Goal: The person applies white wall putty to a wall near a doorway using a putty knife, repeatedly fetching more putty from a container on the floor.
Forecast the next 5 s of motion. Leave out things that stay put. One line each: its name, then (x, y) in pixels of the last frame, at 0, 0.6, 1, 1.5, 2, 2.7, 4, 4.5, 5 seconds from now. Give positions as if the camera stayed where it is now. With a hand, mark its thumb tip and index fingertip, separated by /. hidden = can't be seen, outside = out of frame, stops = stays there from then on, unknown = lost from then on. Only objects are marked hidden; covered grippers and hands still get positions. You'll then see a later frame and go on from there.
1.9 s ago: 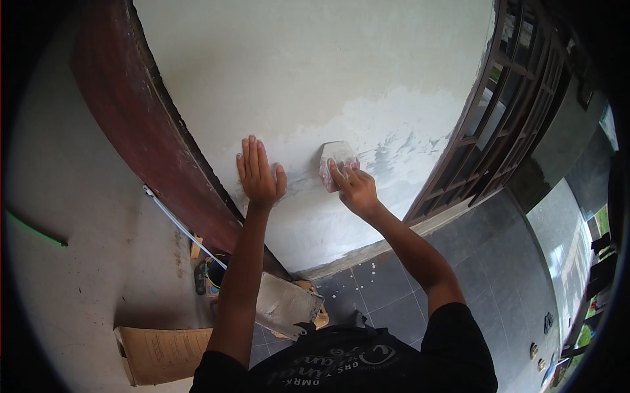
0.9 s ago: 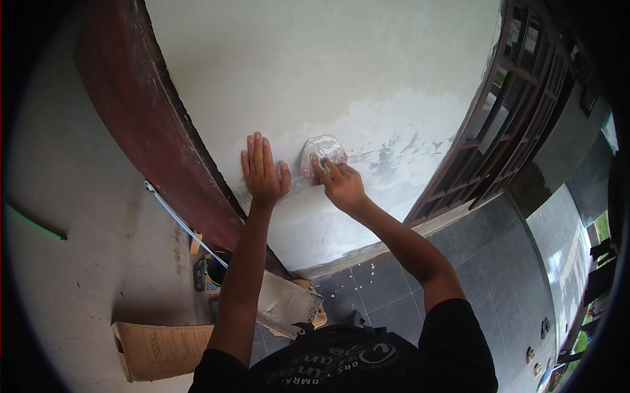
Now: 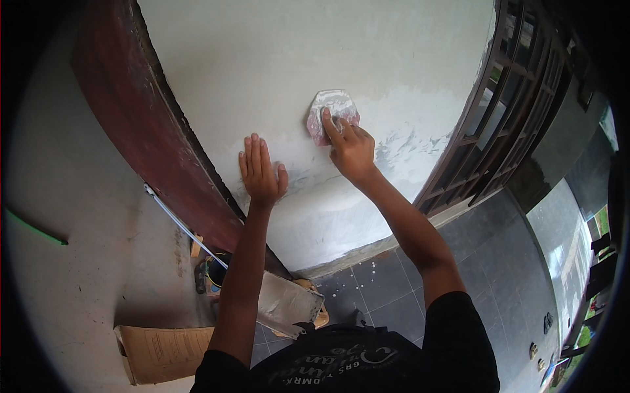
red putty trowel: (333, 114) (322, 133) (314, 114) (318, 122) (334, 138) (332, 120) (305, 231) (279, 272) (291, 291)
right hand: (337, 143)/(325, 111) (325, 157)/(313, 130) (321, 146)/(307, 115) (323, 152)/(309, 122) (340, 168)/(329, 137) (337, 151)/(326, 122) (312, 238)/(308, 228) (287, 275)/(279, 269) (295, 295)/(290, 286)

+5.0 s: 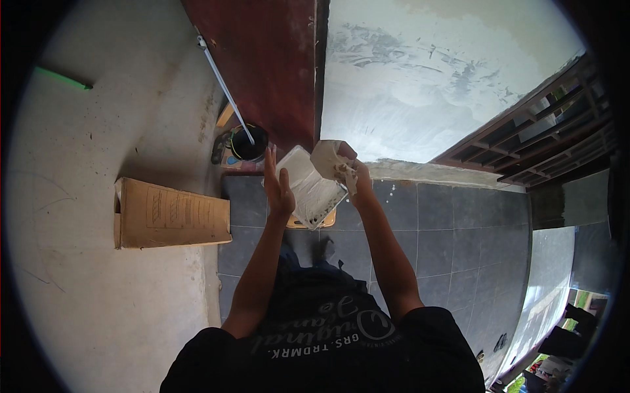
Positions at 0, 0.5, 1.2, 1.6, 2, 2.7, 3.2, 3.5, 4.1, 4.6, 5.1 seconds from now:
red putty trowel: (335, 161) (330, 172) (335, 190) (334, 194) (326, 185) (324, 179) (314, 191) (312, 202) (320, 207) (312, 212) (307, 210)
left hand: (282, 168)/(266, 147) (276, 170)/(269, 150) (274, 179)/(272, 164) (282, 195)/(278, 186) (285, 203)/(276, 194) unknown
right hand: (338, 166)/(335, 157) (328, 175)/(331, 169) (334, 194)/(341, 183) (335, 199)/(340, 188) (326, 194)/(326, 183) (325, 189)/(324, 178) (317, 200)/(315, 189) (315, 212)/(317, 199) (321, 214)/(321, 206) (316, 220)/(317, 207) (313, 216)/(310, 206)

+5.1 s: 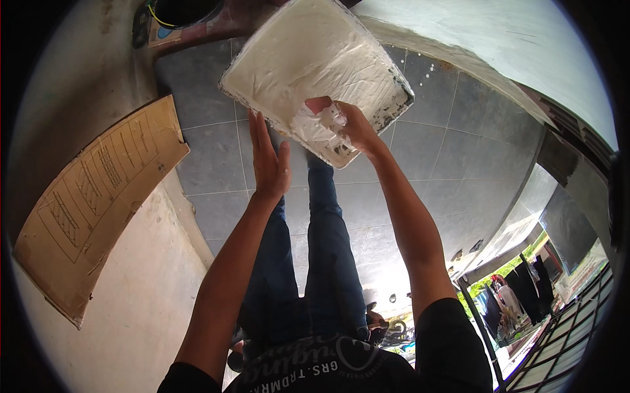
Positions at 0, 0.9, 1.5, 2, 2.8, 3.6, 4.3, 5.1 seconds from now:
red putty trowel: (321, 116) (306, 100) (312, 83) (331, 90) (303, 97) (324, 103) (289, 109) (299, 104)
right hand: (335, 131)/(326, 108) (318, 113)/(315, 90) (327, 94)/(319, 73) (341, 98)/(339, 80) (318, 111)/(311, 88) (333, 123)/(332, 96) (305, 119)/(296, 95) (315, 117)/(305, 90)

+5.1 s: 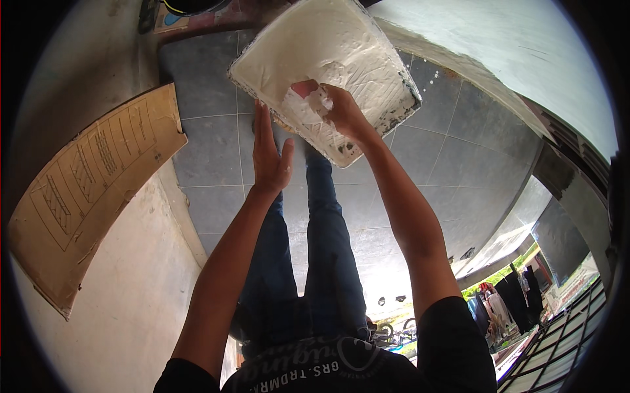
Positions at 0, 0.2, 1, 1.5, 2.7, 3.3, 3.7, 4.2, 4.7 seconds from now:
red putty trowel: (308, 100) (321, 98) (372, 116) (417, 122) (575, 193) hidden hidden hidden hidden
right hand: (323, 115)/(314, 87) (330, 110)/(324, 91) (382, 124)/(375, 105) (428, 128)/(419, 116) (575, 209)/(581, 185) unknown

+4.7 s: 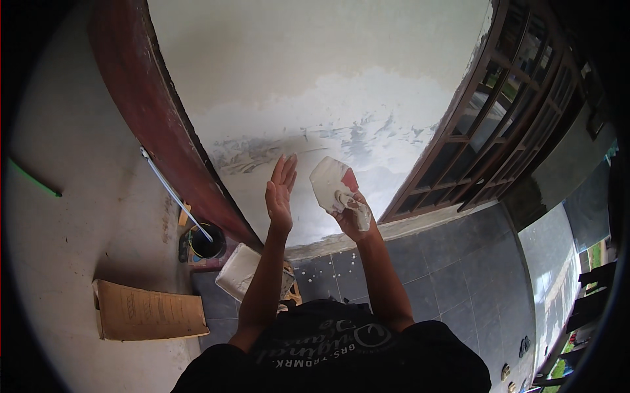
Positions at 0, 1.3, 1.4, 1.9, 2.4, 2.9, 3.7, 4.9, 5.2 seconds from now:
red putty trowel: (337, 187) (330, 124) (333, 106) (322, 129) (338, 127) (336, 126) (327, 130) (326, 139) (321, 100)
right hand: (346, 199)/(340, 183) (337, 147)/(327, 118) (335, 136)/(325, 104) (329, 146)/(317, 120) (341, 144)/(331, 120) (341, 147)/(329, 122) (330, 149)/(319, 127) (330, 154)/(319, 129) (327, 123)/(314, 97)

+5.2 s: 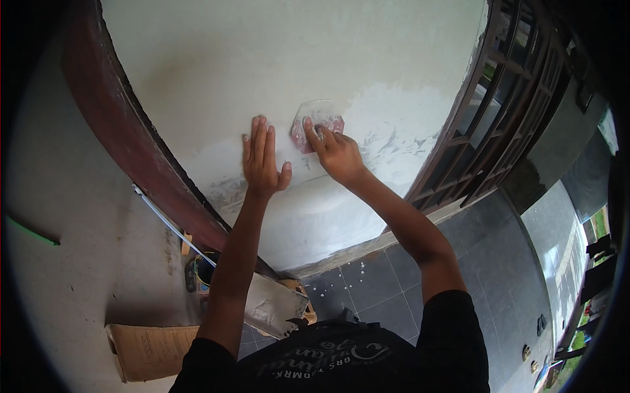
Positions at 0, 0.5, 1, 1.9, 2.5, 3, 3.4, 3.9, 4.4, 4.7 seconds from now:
red putty trowel: (317, 124) (327, 116) (335, 117) (324, 166) (322, 160) (344, 132) (354, 114) (340, 144) (330, 151) (323, 143)
right hand: (325, 148)/(309, 122) (333, 145)/(319, 116) (339, 151)/(328, 119) (332, 184)/(316, 160) (332, 180)/(318, 156) (351, 150)/(336, 128) (354, 144)/(347, 108) (345, 169)/(333, 136) (339, 172)/(325, 144) (329, 165)/(316, 138)

